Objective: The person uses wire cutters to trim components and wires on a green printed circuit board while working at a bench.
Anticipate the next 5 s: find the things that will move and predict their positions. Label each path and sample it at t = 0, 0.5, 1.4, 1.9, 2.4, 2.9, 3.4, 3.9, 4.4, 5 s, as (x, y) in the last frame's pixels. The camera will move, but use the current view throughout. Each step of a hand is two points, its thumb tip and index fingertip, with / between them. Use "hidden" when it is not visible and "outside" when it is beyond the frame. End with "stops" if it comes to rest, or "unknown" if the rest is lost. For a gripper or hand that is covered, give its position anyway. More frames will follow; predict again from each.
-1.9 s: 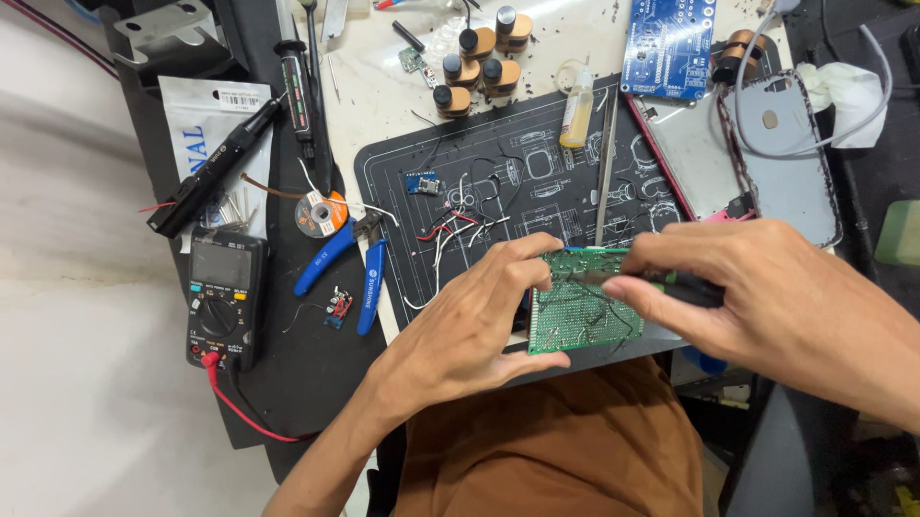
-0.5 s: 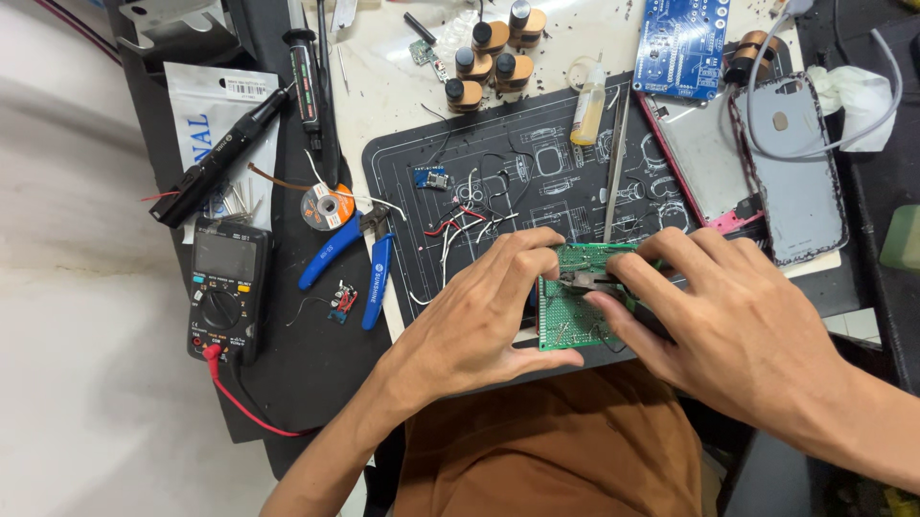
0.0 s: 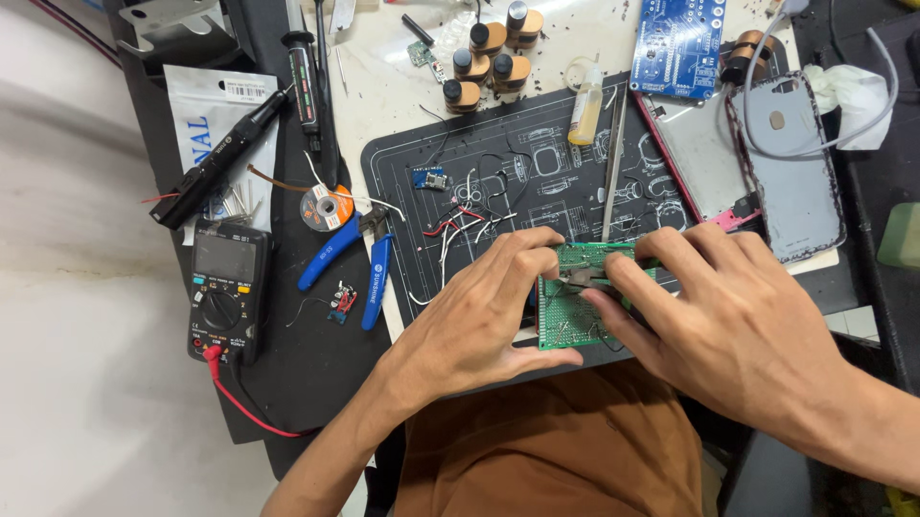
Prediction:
green circuit board: (581, 302) (580, 302) (584, 298) (593, 303) (600, 306) (598, 307) (591, 300) stops
black-handled wire cutters: (598, 281) (595, 282) (604, 273) (626, 277) (635, 283) (625, 280) (607, 265) (609, 262) (601, 260) (612, 259)
left hand: (579, 365)/(552, 266) (578, 362)/(552, 264) (576, 361)/(551, 266) (580, 369)/(558, 287) (593, 389)/(565, 295) (587, 382)/(565, 294) (580, 370)/(556, 280) (575, 367)/(550, 277) stops
right hand: (606, 309)/(628, 272) (600, 309)/(620, 271) (615, 300)/(638, 269) (635, 303)/(639, 246) (645, 302)/(645, 254) (632, 292)/(636, 251) (622, 284)/(631, 244) (622, 278)/(629, 233) (621, 282)/(617, 240) (623, 281)/(635, 236)

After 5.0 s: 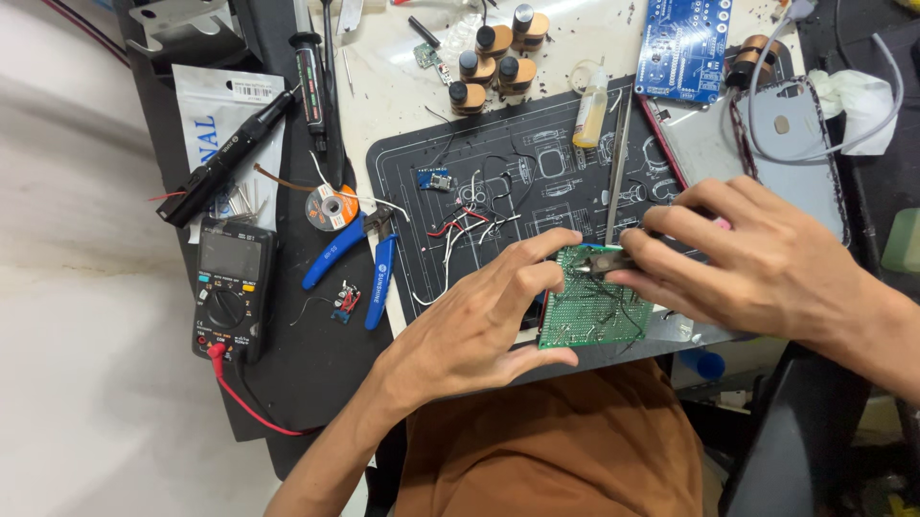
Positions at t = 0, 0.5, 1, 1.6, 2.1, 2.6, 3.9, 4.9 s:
green circuit board: (595, 297) (604, 311) (606, 314) (604, 315) (599, 314) (590, 293) (596, 229) (621, 227)
black-handled wire cutters: (615, 261) (676, 286) (675, 285) (673, 282) (669, 280) (720, 184) (696, 265) (681, 304)
left hand: (576, 365)/(553, 281) (596, 386)/(575, 296) (600, 393)/(580, 306) (595, 391)/(578, 307) (587, 383)/(568, 303) (552, 353)/(537, 261) (556, 288)/(564, 192) (566, 276)/(583, 222)
right hand: (626, 283)/(638, 239) (649, 312)/(650, 272) (639, 310)/(646, 289) (642, 306)/(644, 287) (615, 304)/(636, 286) (691, 199)/(718, 188) (672, 265)/(691, 234) (689, 245)/(653, 290)

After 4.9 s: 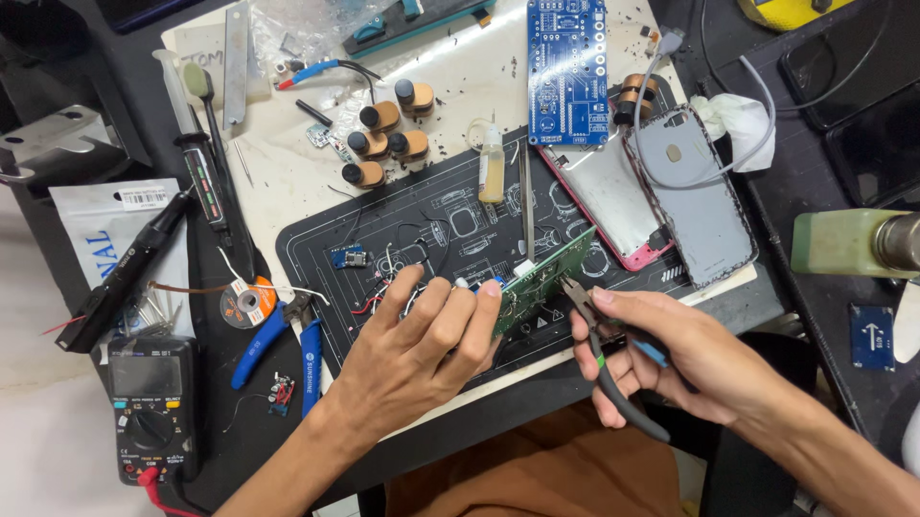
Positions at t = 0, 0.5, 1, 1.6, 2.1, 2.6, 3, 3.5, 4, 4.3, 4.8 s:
green circuit board: (538, 284) (541, 285) (525, 284) (544, 288) (550, 282) (526, 283) (507, 259) (520, 230) (494, 253) (491, 254) (471, 263)
black-handled wire cutters: (609, 349) (620, 340) (645, 313) (585, 359) (581, 357) (632, 323) (620, 290) (656, 293) (567, 297) (595, 288) (561, 326)
left hand: (496, 336)/(495, 292) (493, 333)/(497, 297) (497, 342)/(480, 265) (481, 329)/(500, 290) (487, 329)/(510, 292) (497, 340)/(484, 259) (477, 315)/(457, 232) (449, 282)/(475, 270) (484, 305)/(432, 262) (485, 320)/(419, 253) (494, 333)/(388, 247)
right hand: (606, 289)/(582, 337) (608, 285)/(598, 337) (644, 278)/(616, 288) (577, 335)/(564, 362) (566, 333)/(554, 358) (621, 288)/(595, 316) (601, 287)/(599, 277) (619, 300)/(624, 288) (522, 305)/(538, 279) (561, 304)/(552, 291) (565, 343)/(570, 308)

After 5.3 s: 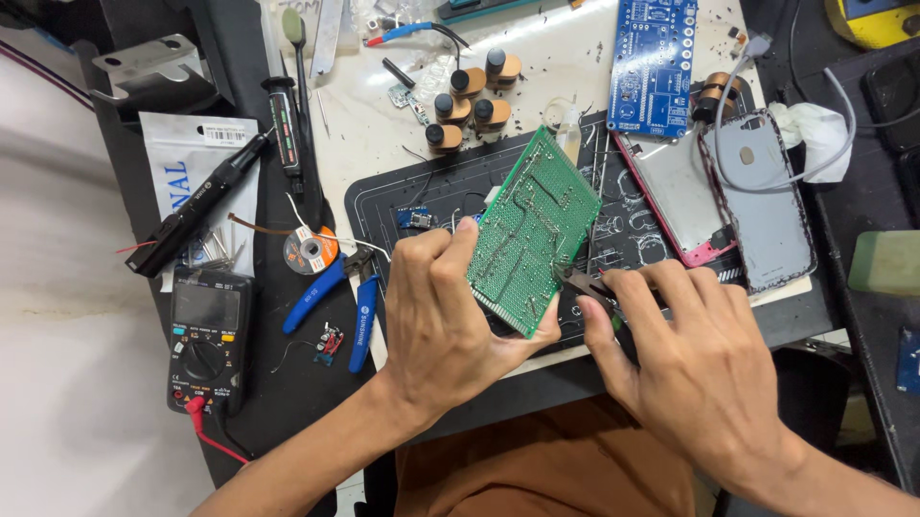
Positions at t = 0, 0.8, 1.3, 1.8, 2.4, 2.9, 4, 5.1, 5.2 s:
green circuit board: (532, 231) (524, 225) (525, 224) (546, 216) (579, 241) (579, 249) (572, 243) (581, 248) (578, 248)
black-handled wire cutters: (601, 296) (577, 286) (573, 280) (646, 280) (650, 329) (646, 332) (652, 357) (636, 299) (646, 300)
left hand: (555, 302)/(468, 225) (549, 289)/(470, 228) (550, 287)/(472, 230) (535, 286)/(491, 193) (537, 309)/(543, 204) (542, 317)/(545, 212) (533, 309)/(539, 211) (543, 307)/(543, 209) (542, 308)/(537, 204)
right hand: (585, 310)/(614, 287) (569, 302)/(599, 293) (566, 299)/(600, 303) (653, 291)/(653, 307) (648, 283)/(626, 337) (636, 292)/(623, 340) (615, 321)/(645, 388) (613, 289)/(633, 330) (616, 289)/(630, 321)

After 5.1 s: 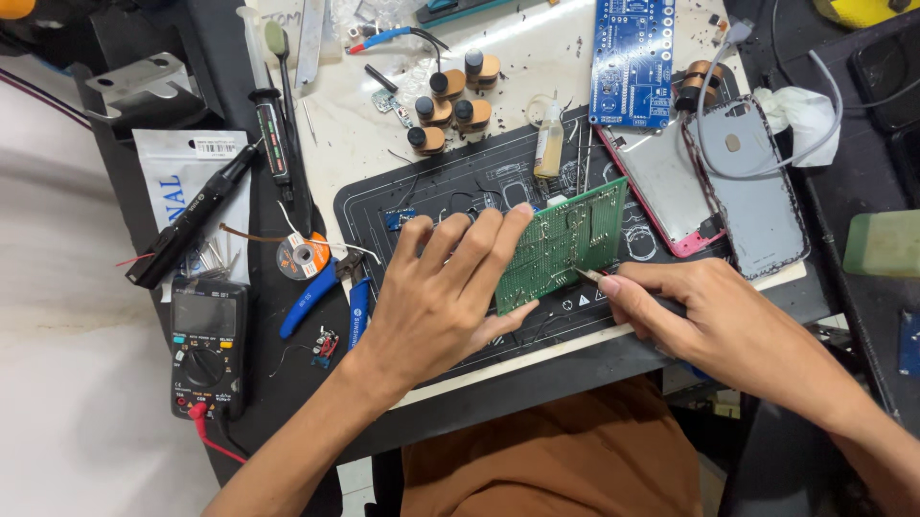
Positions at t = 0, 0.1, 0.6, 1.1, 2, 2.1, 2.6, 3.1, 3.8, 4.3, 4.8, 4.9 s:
green circuit board: (561, 244) (558, 244) (559, 242) (570, 249) (558, 240) (557, 241) (582, 245) (588, 249) (578, 246) (592, 252) stops
black-handled wire cutters: (621, 292) (632, 292) (622, 298) (627, 294) (622, 284) (619, 265) (637, 286) (634, 287) (612, 291) (638, 311) (614, 322) (613, 323)
left hand: (530, 305)/(519, 208) (529, 305)/(513, 204) (527, 304)/(510, 208) (531, 302)/(530, 227) (527, 300)/(514, 210) (528, 301)/(516, 213) (531, 302)/(543, 241) (535, 291)/(550, 248) (529, 303)/(539, 237) (522, 297)/(551, 250) stops
right hand: (598, 283)/(621, 322) (600, 282)/(618, 314) (587, 291)/(603, 293) (607, 288)/(616, 328) (612, 285)/(642, 330) (622, 275)/(634, 274) (624, 284)/(631, 307) (607, 277)/(623, 318) (606, 293)/(621, 325) (600, 311)/(613, 307) (582, 318)/(612, 333) (578, 317)/(604, 329)

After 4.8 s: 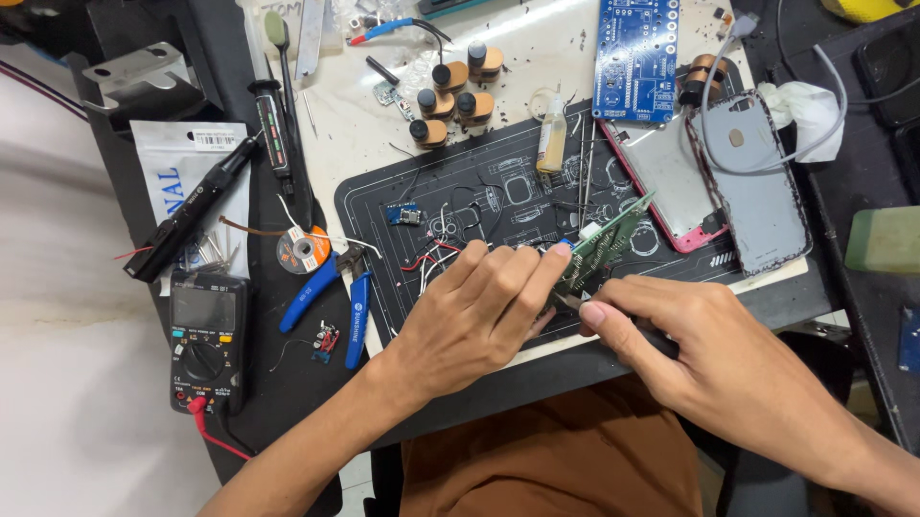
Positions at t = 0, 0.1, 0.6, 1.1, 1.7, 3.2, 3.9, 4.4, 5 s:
black-handled wire cutters: (621, 320) (620, 320) (628, 328) (630, 326) (597, 311) (611, 295) (615, 304) (604, 301) (604, 300)
left hand: (545, 302)/(555, 248) (538, 299)/(562, 252) (546, 308)/(572, 264) (531, 297)/(559, 250) (561, 310)/(551, 241) (538, 289)/(560, 238) (548, 297)/(546, 230) (551, 303)/(551, 235) (556, 304)/(554, 238)
right hand: (589, 315)/(618, 330) (585, 314)/(610, 327) (592, 329)/(615, 339) (596, 317)/(626, 352) (575, 319)/(598, 300) (598, 288)/(603, 328) (607, 299)/(640, 357) (599, 297)/(611, 330) (589, 291)/(607, 323)

